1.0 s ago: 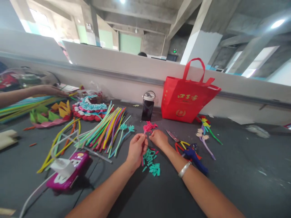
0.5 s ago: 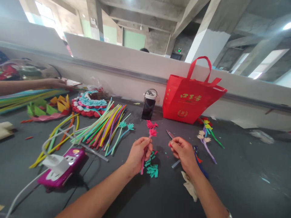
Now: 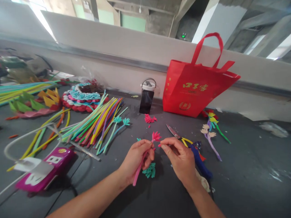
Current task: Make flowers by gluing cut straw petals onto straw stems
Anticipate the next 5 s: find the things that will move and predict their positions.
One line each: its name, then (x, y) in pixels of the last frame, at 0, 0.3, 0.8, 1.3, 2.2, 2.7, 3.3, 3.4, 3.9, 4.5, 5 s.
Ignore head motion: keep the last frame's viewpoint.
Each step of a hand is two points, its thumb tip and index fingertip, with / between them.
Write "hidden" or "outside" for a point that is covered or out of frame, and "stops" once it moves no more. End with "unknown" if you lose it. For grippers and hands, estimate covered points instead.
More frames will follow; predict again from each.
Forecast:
pink straw flower with stem: (154, 139) (157, 142) (157, 142) (158, 143) (158, 139) (158, 138) (149, 132) (146, 130) (145, 130) (138, 128) (138, 129)
left hand: (152, 143)/(154, 148) (156, 145)/(156, 151) (157, 145)/(156, 151) (158, 146)/(157, 151) (157, 142)/(156, 147) (156, 142)/(153, 148) (150, 137)/(148, 141) (148, 136)/(147, 138) (146, 137)/(146, 140) (138, 133)/(139, 136) (139, 133)/(140, 137)
right hand: (163, 145)/(161, 145) (163, 144)/(161, 144) (164, 143)/(163, 143) (165, 142)/(164, 142) (171, 140)/(169, 136) (167, 144)/(166, 138) (173, 143)/(170, 139) (171, 141)/(168, 137) (165, 141)/(163, 139) (155, 127)/(150, 124) (150, 127)/(149, 128)

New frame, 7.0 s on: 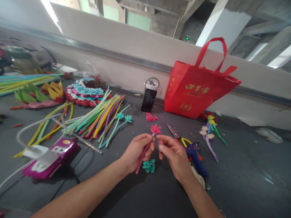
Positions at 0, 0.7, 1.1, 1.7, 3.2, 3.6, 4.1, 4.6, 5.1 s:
pink straw flower with stem: (154, 133) (155, 133) (155, 134) (155, 135) (159, 140) (159, 141) (158, 141) (158, 134) (155, 130)
pink cut straw petal: (160, 142) (160, 141) (169, 141) (163, 139) (161, 142) (161, 142) (160, 142) hidden hidden
left hand: (154, 137)/(153, 141) (154, 137)/(154, 141) (155, 138)/(154, 142) (155, 139)/(154, 143) (158, 145)/(156, 148) (157, 145)/(157, 148) (156, 145)/(156, 148) (156, 139)/(156, 143) (154, 135)/(152, 141)
right hand: (160, 146)/(158, 138) (164, 142)/(162, 140) (171, 141)/(170, 141) (168, 142)/(165, 137) (165, 142)/(165, 142) (164, 142)/(164, 142) (163, 142)/(163, 143) (173, 138)/(174, 135) (169, 140)/(166, 139)

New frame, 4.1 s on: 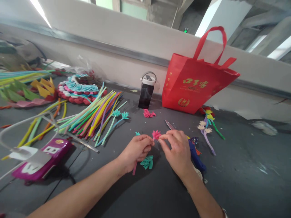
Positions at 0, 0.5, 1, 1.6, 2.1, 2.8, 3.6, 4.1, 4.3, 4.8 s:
pink straw flower with stem: (155, 137) (155, 131) (152, 127) (147, 126) (135, 119) (136, 120) (147, 126) stops
blue hot glue gun: (195, 155) (195, 155) (195, 155) (195, 155) (195, 155) (195, 155) (195, 155) (195, 155) (193, 151) (213, 152)
left hand: (154, 142)/(153, 145) (153, 136)/(153, 140) (151, 132)/(149, 138) (146, 131)/(144, 136) (136, 123)/(136, 126) (136, 124)/(136, 128) (147, 130)/(146, 135) stops
right hand: (161, 139)/(161, 139) (171, 134)/(171, 131) (166, 136)/(163, 135) (161, 137)/(158, 137) (156, 121)/(154, 121) unknown

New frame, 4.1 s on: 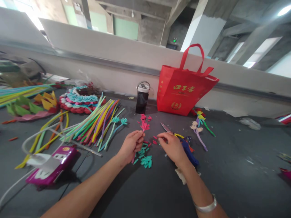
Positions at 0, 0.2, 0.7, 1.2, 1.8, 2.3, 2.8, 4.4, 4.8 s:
blue hot glue gun: (187, 150) (184, 146) (200, 145) (168, 144) (162, 147) (162, 146) (162, 146) (165, 146) (165, 146)
right hand: (162, 139)/(158, 138) (184, 147)/(185, 142) (195, 150)/(196, 143) (162, 150)/(161, 146) (158, 150)/(160, 157) (157, 150)/(158, 156) (157, 150)/(159, 156) (159, 151)/(162, 154) (158, 149)/(163, 158)

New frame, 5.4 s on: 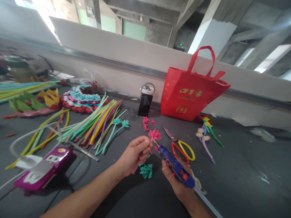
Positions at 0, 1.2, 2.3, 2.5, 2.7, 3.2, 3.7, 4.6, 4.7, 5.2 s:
blue hot glue gun: (175, 165) (175, 170) (172, 163) (172, 163) (172, 162) (172, 162) stops
left hand: (150, 140)/(151, 147) (149, 140)/(144, 149) (150, 139)/(150, 147) (150, 139)/(149, 147) (150, 140)/(149, 147) (149, 140)/(149, 147) (150, 140)/(148, 148) (152, 140)/(151, 145) (153, 141)/(151, 146) (149, 138)/(149, 143)
right hand: (163, 166)/(163, 169) (161, 171)/(163, 175) (160, 163)/(166, 173) (161, 162)/(167, 173) (160, 163)/(166, 172) (160, 163)/(166, 172) (160, 161)/(166, 172) (160, 162)/(165, 171) (160, 161)/(166, 171) (160, 162)/(164, 168)

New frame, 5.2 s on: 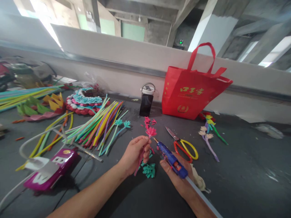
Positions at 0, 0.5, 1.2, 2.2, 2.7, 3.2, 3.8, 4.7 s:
pink straw flower with stem: (150, 134) (143, 131) (144, 133) (147, 133) (148, 133) (148, 135) (148, 135) (155, 144)
blue hot glue gun: (171, 159) (190, 153) (196, 160) stops
pink cut straw petal: hidden hidden hidden (149, 161) (149, 159) (152, 152) (155, 149) (157, 145)
left hand: (150, 138)/(150, 143) (144, 135)/(144, 139) (145, 137)/(145, 141) (148, 137)/(148, 141) (149, 138)/(148, 142) (149, 138)/(148, 143) (149, 139)/(148, 143) (155, 147)/(153, 152)
right hand: (161, 161)/(166, 168) (185, 154)/(192, 154) (185, 150)/(185, 149) (167, 148)/(162, 143) (151, 156)/(149, 159) (155, 153)/(154, 155) (158, 147)/(156, 143) (160, 146)/(159, 144)

